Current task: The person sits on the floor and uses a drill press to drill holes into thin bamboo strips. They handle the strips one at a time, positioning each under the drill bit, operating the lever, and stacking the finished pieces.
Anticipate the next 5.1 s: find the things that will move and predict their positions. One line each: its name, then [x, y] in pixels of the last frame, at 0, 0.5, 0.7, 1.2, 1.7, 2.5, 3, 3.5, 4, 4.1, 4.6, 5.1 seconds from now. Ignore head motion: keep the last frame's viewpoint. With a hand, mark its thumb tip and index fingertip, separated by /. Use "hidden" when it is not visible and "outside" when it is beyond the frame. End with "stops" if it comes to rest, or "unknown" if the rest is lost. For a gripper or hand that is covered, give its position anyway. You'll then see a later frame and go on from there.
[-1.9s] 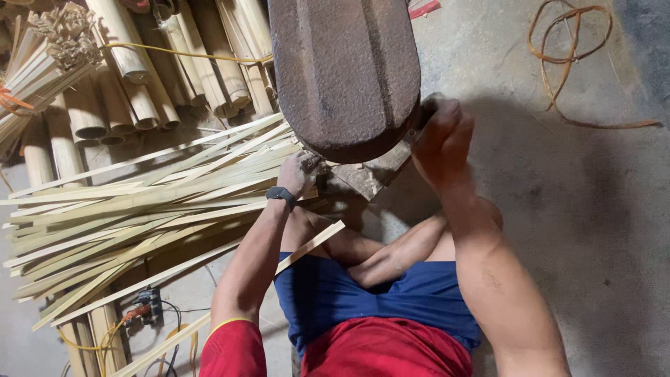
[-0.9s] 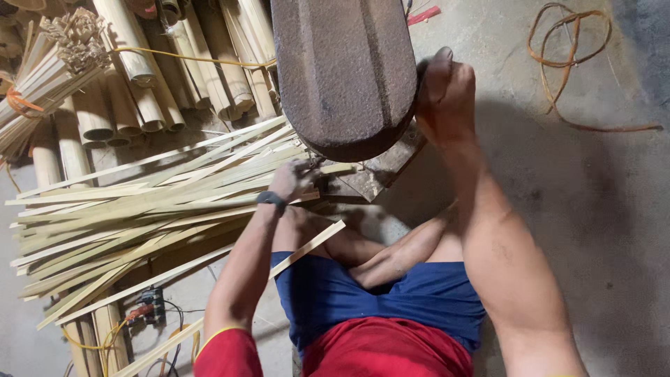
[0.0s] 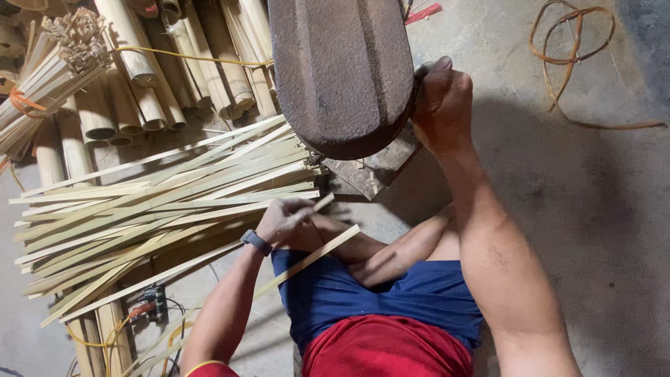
drill press lever with black knob: [425, 75] [424, 76] [424, 79] [428, 78] [431, 107] [429, 132] [423, 72] [426, 77] [425, 80] [425, 81] [427, 81] [430, 104]
thin bamboo strip: [230, 283] [203, 243] [188, 211] [185, 196] [185, 190] [183, 190] [182, 199] hidden hidden hidden hidden hidden
thin bamboo strip: [274, 282] [274, 282] [274, 282] [274, 282] [274, 282] [274, 282] [274, 282] [244, 299] [187, 208] [187, 201] [188, 186] [183, 186]
left hand: [312, 214]/[316, 208] [317, 187]/[317, 176] [325, 174]/[322, 168] [324, 166]/[323, 163] [324, 163]/[324, 157] [322, 164]/[325, 157] [316, 172]/[314, 166] [325, 236]/[328, 237] [324, 173]/[316, 170] [327, 165]/[320, 159] [323, 163]/[322, 160] [328, 162]/[323, 158]
right hand: [434, 59]/[417, 103] [435, 61]/[417, 102] [434, 60]/[419, 105] [439, 64]/[421, 105] [443, 103]/[428, 130] [444, 126]/[424, 149] [429, 60]/[418, 98] [441, 59]/[419, 103] [436, 66]/[421, 107] [434, 66]/[424, 108] [441, 62]/[425, 108] [435, 96]/[426, 115]

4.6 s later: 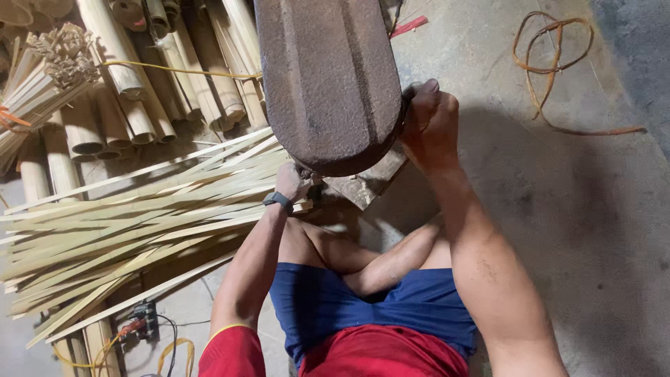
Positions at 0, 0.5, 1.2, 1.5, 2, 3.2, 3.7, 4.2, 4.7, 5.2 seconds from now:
drill press lever with black knob: [411, 95] [415, 117] [412, 142] [410, 121] [434, 184] stops
thin bamboo strip: [176, 207] [175, 204] [171, 208] [170, 208] [168, 224] hidden hidden hidden hidden hidden
bundle of bamboo strips: [153, 227] [153, 227] [153, 227] [153, 227] [153, 227] [153, 227] [153, 227] [153, 227] [190, 213] [197, 219]
left hand: [313, 173]/[312, 169] [319, 172]/[313, 168] [318, 170]/[313, 166] [317, 170]/[312, 167] [303, 196]/[299, 193] [217, 204]/[214, 204] [196, 228]/[199, 226] [220, 244]/[249, 248] [213, 233]/[234, 225] [211, 240]/[231, 234]
right hand: [424, 78]/[410, 121] [420, 108]/[413, 126] [424, 141]/[423, 143] [416, 113]/[413, 107] [477, 47]/[444, 72] [173, 148]/[188, 141] [170, 151]/[191, 137] [196, 169]/[223, 149] [206, 186]/[236, 161] [196, 198]/[215, 171]

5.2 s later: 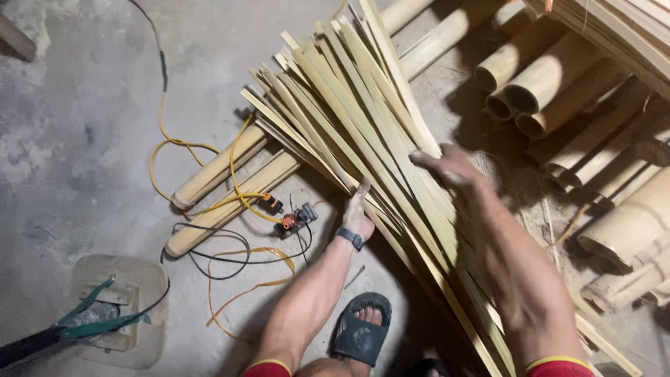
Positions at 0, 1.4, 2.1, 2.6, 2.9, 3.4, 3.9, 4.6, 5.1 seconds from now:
bundle of bamboo strips: [403, 183] [303, 179] [317, 235] [354, 317] outside outside outside hidden outside
left hand: [365, 185]/[371, 189] [294, 194]/[299, 186] [327, 294]/[307, 242] [349, 355]/[322, 310] outside/[355, 343] outside/[408, 373] outside outside outside
right hand: [409, 154]/[437, 142] [327, 199]/[324, 117] [353, 259]/[336, 164] [350, 364]/[372, 244] outside/[430, 291] outside/[455, 309] outside/[469, 367] outside outside

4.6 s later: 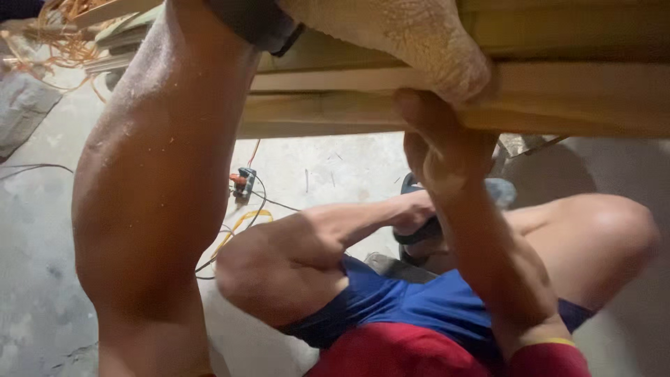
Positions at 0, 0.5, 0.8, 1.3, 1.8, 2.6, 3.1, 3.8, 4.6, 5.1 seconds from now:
drill press lever with black knob: [498, 181] [498, 181] [498, 181] [498, 181] [498, 181] [498, 181] outside outside outside outside
bundle of bamboo strips: [429, 73] [422, 153] [348, 209] [286, 260] [284, 249] [298, 234] [306, 206] [321, 204] stops
thin bamboo strip: hidden hidden hidden hidden hidden hidden hidden hidden [328, 102] [344, 90]
left hand: [362, 170]/[369, 63] [414, 188]/[474, 120] [322, 221]/[347, 190] [265, 256]/[277, 241] [307, 229]/[312, 194] [360, 185]/[366, 177] [367, 166]/[368, 163] [370, 168]/[373, 162] [442, 123]/[432, 120] [447, 125]/[440, 123]
right hand: [405, 102]/[442, 62] [374, 183]/[377, 174] [300, 241]/[311, 230] [389, 260]/[401, 221] [370, 232]/[379, 211] [488, 185]/[487, 180] [624, 144]/[638, 132] [640, 129]/[640, 128] outside outside

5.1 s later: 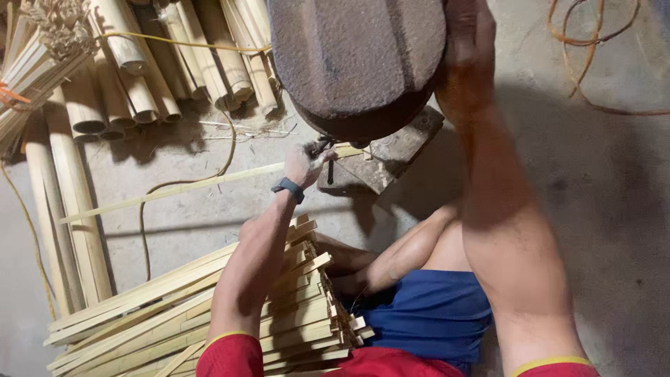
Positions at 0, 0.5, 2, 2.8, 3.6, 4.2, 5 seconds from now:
drill press lever with black knob: [459, 16] [456, 76] [463, 39] [464, 41] [455, 51] [437, 93] [437, 117]
thin bamboo strip: [209, 182] [202, 178] [181, 169] [172, 159] stops
thin bamboo strip: hidden hidden hidden [217, 219] [194, 176] [194, 185] [193, 185]
left hand: [332, 153]/[327, 153] [332, 148]/[327, 148] [296, 148]/[290, 138] [311, 172]/[319, 161] [327, 155]/[324, 155] [327, 160]/[328, 158] [328, 160]/[331, 156]
right hand: [469, 2]/outside [469, 66]/[444, 79] [456, 31]/[441, 22] [456, 25]/[442, 21] [459, 29]/[438, 40] [462, 79]/[447, 99] [459, 108]/[443, 115]

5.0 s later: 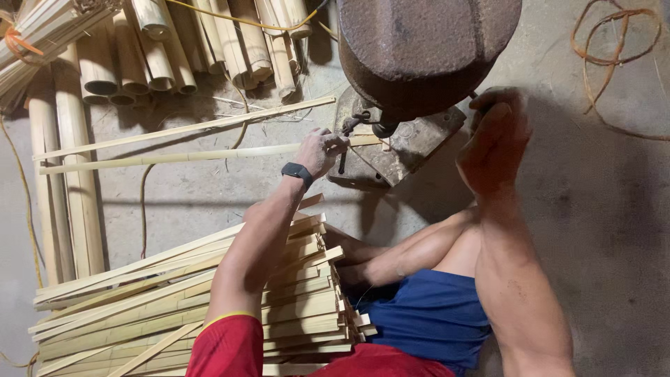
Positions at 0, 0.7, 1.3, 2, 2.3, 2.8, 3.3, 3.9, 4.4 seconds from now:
drill press lever with black knob: [486, 105] [524, 28] [513, 22] [515, 25] [507, 51] [494, 79] [479, 98] [482, 71] [493, 27]
thin bamboo strip: [209, 155] [156, 176] [153, 185] stops
thin bamboo strip: hidden hidden [195, 174] [203, 167] [208, 155] [204, 157] [201, 156] [204, 158] [193, 152]
left hand: [343, 148]/[346, 145] [287, 166]/[282, 153] [337, 153]/[337, 148] [344, 147]/[346, 143] [343, 148]/[343, 144] [345, 145]/[346, 142] [345, 144]/[347, 140] [347, 140]/[348, 136] [326, 144]/[329, 140]
right hand: [499, 103]/[478, 110] [501, 14]/[495, 12] [503, 23]/[491, 17] [494, 15]/[493, 26] [513, 42]/[494, 68] [513, 75]/[484, 93] [499, 87]/[473, 100] [504, 70]/[480, 81] [505, 18]/[481, 28]

